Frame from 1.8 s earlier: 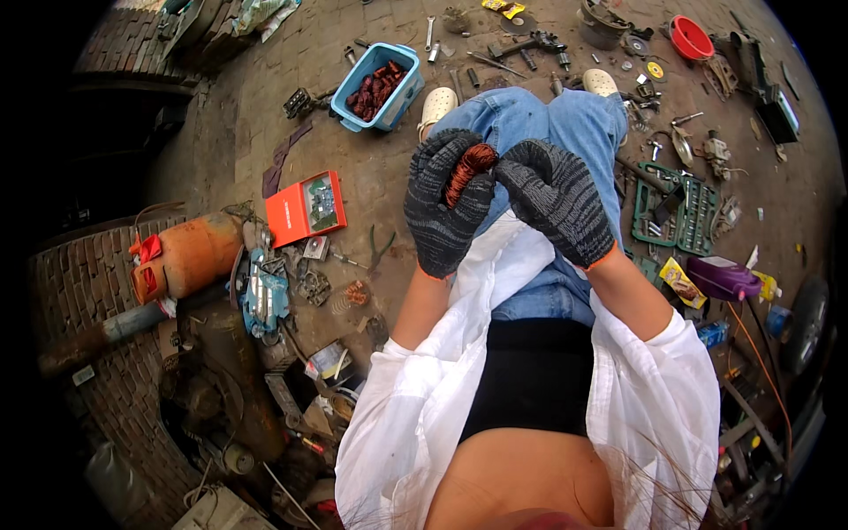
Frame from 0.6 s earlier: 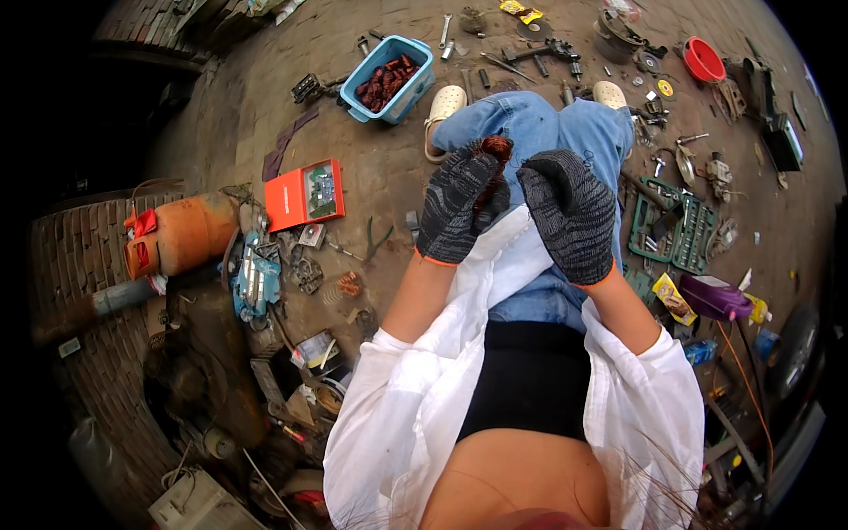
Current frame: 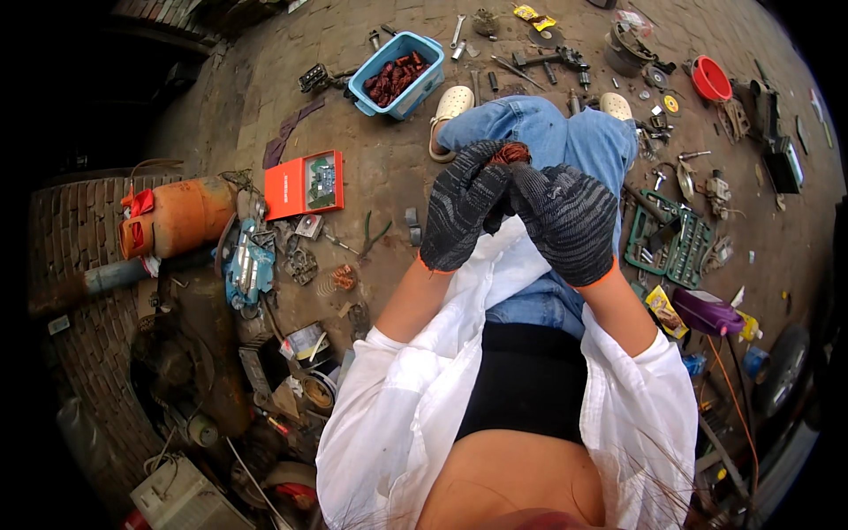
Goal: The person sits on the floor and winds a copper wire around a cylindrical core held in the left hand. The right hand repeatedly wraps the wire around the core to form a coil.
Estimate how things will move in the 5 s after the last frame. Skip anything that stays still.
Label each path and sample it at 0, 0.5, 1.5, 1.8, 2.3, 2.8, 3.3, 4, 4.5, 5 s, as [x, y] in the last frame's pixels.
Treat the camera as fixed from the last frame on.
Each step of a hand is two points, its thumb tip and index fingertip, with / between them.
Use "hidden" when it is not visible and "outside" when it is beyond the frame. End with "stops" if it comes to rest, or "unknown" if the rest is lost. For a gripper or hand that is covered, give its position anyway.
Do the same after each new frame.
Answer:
copper wire coil: [505, 162] [471, 165] [495, 171] [462, 169] [468, 163] [521, 150] [507, 153] [529, 176] [516, 187] [515, 153]
left hand: [502, 180]/[506, 159] [471, 172]/[468, 138] [495, 169]/[496, 134] [502, 175]/[487, 129] [505, 164]/[501, 139] [517, 139]/[522, 134] [519, 173]/[509, 117] [531, 172]/[525, 155] [533, 154]/[530, 142] [508, 129]/[514, 127]
right hand: [521, 196]/[515, 171] [532, 197]/[517, 200] [532, 139]/[512, 112] [513, 154]/[496, 125] [516, 162]/[508, 135] [559, 129]/[540, 130] [534, 193]/[526, 188] [535, 130]/[526, 126] [533, 136]/[523, 135] [555, 130]/[538, 137]

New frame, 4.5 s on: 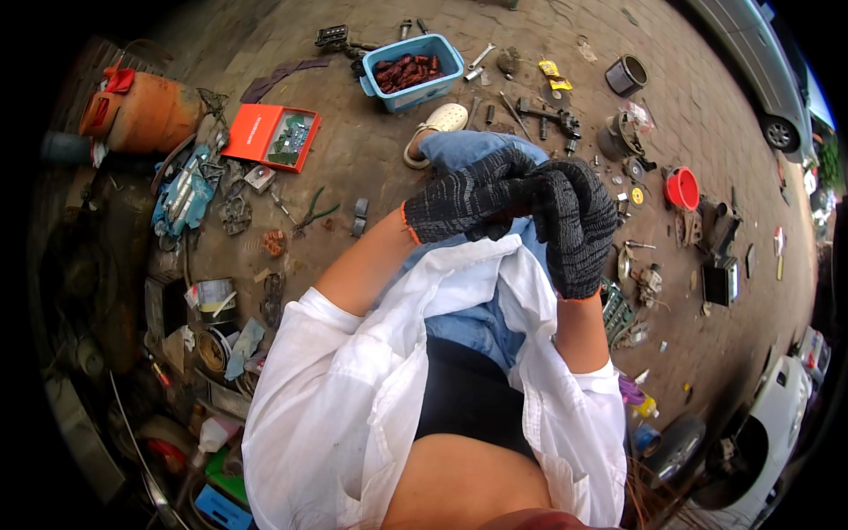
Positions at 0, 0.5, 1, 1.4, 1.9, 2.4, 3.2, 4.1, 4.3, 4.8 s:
copper wire coil: [502, 216] [512, 186] [495, 178] [512, 218] [502, 187] [503, 183] [512, 190] [556, 147] [577, 141] [595, 151]
left hand: [532, 194]/[529, 183] [518, 164]/[519, 165] [502, 200]/[509, 150] [511, 211]/[522, 191] [506, 194]/[506, 171] [513, 187]/[516, 163] [531, 220]/[542, 185] [530, 168]/[550, 158] [544, 205]/[561, 200] [530, 197]/[540, 191]
right hand: [548, 181]/[537, 176] [568, 183]/[548, 183] [518, 223]/[508, 223] [537, 177]/[528, 167] [517, 205]/[521, 191] [507, 229]/[509, 209] [544, 223]/[534, 195] [567, 182]/[581, 144] [586, 173]/[603, 137] [599, 181]/[606, 154]

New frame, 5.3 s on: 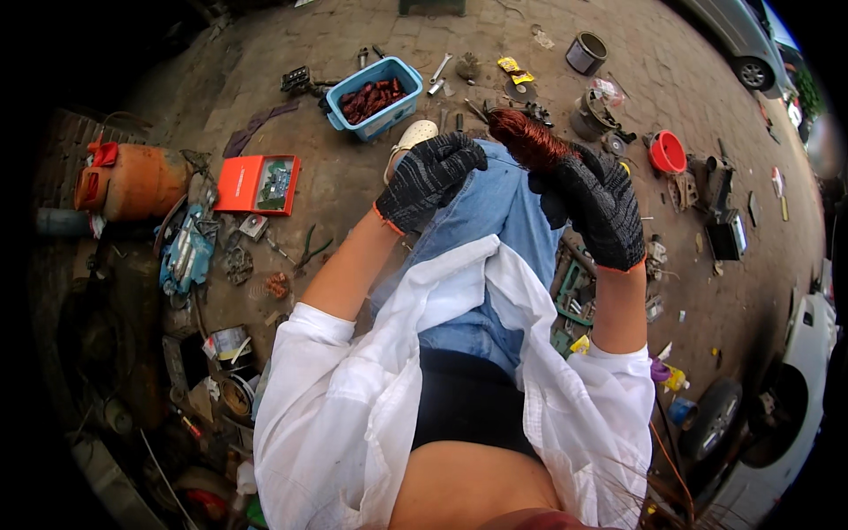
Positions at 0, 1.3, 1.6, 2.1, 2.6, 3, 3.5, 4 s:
copper wire coil: [530, 140] [532, 147] [518, 235] [541, 209] [496, 221] [494, 203] [499, 197] [491, 214]
left hand: [474, 161]/[482, 163] [507, 188]/[511, 179] [480, 166]/[487, 161] [500, 217]/[511, 210] [496, 148]/[499, 138] [502, 148]/[510, 141] [484, 219]/[506, 172] [484, 235]/[506, 188]
right hand: [559, 163]/[539, 161] [546, 171]/[540, 172] [545, 226]/[539, 219] [555, 216]/[536, 205] [515, 242]/[516, 199] [511, 222]/[506, 187] [498, 211]/[491, 195] [518, 193]/[510, 173]

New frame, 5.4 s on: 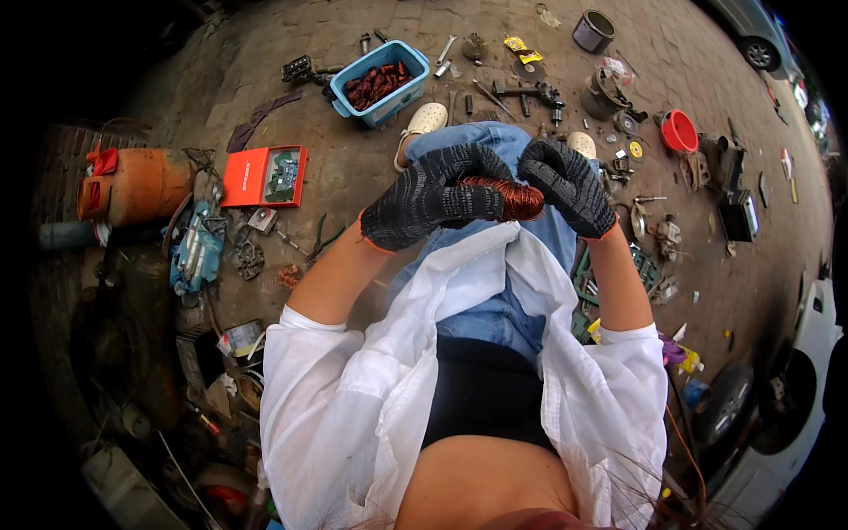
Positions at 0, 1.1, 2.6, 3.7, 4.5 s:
copper wire coil: [504, 199] [466, 162] [435, 125] [375, 134] [398, 150]
left hand: [499, 208]/[504, 185] [471, 169]/[468, 146] [404, 119]/[423, 121] [343, 142]/[387, 122] [357, 152]/[421, 134]
right hand: [524, 175]/[521, 163] [493, 233]/[491, 216] [491, 193]/[489, 167] [545, 215]/[518, 195] [467, 219]/[473, 209]

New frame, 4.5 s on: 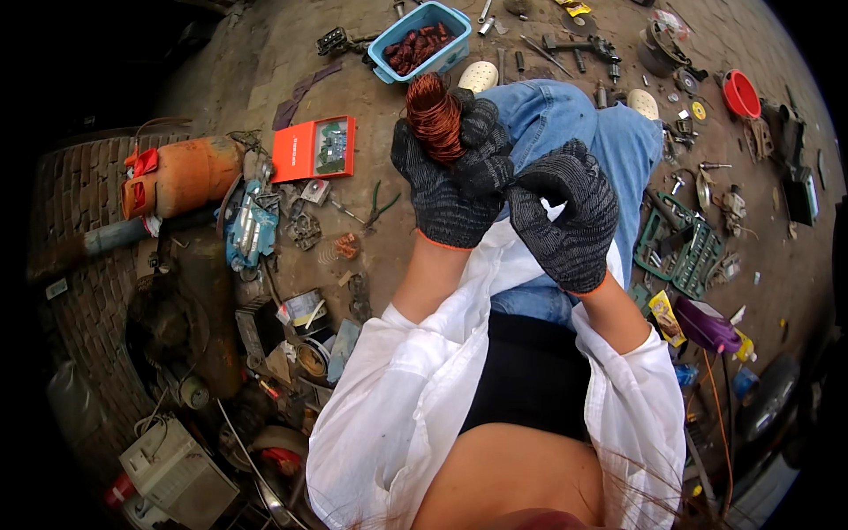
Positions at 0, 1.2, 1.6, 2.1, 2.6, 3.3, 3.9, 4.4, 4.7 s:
copper wire coil: [433, 119] [411, 111] [421, 109] [438, 107] [429, 99] [416, 96] [411, 96] stops
left hand: [386, 126]/[458, 99] [375, 120]/[433, 93] [385, 118]/[441, 92] [403, 106]/[457, 90] [401, 103]/[451, 86] [394, 98]/[429, 87] [386, 96]/[416, 88] [372, 98]/[405, 85] [374, 96]/[411, 80]
right hand: [519, 192]/[525, 182] [507, 199]/[526, 169] [504, 196]/[516, 183] [505, 203]/[516, 194] [516, 193]/[527, 163] [550, 183]/[533, 157] [547, 174]/[528, 155] [578, 188]/[563, 154] [640, 172]/[630, 147]

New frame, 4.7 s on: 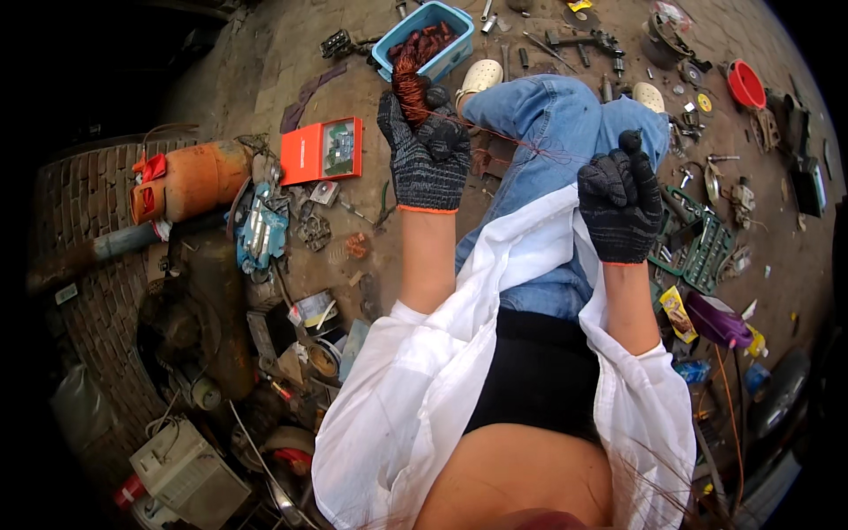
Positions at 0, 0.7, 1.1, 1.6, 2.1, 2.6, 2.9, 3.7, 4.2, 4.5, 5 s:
copper wire coil: [411, 90] [414, 92] [401, 91] [373, 83] [354, 84] [359, 89] [463, 75] [574, 68] [570, 69] [569, 70] [555, 70]
left hand: [378, 95]/[414, 77] [381, 103]/[424, 83] [377, 95]/[410, 83] [350, 90]/[380, 70] [332, 98]/[359, 63] [338, 104]/[372, 73] [437, 75]/[472, 64] [577, 77]/[573, 65] [568, 66]/[570, 61] [561, 62]/[570, 65] [538, 61]/[552, 63]
right hand: [646, 162]/[635, 137] [584, 133]/[562, 140] [556, 181]/[548, 168] [500, 245]/[490, 210] [481, 205]/[478, 168] [509, 198]/[508, 179] [597, 185]/[602, 170] [628, 157]/[639, 142] [665, 162]/[659, 161] [687, 180]/[679, 177] [686, 191]/[688, 188]

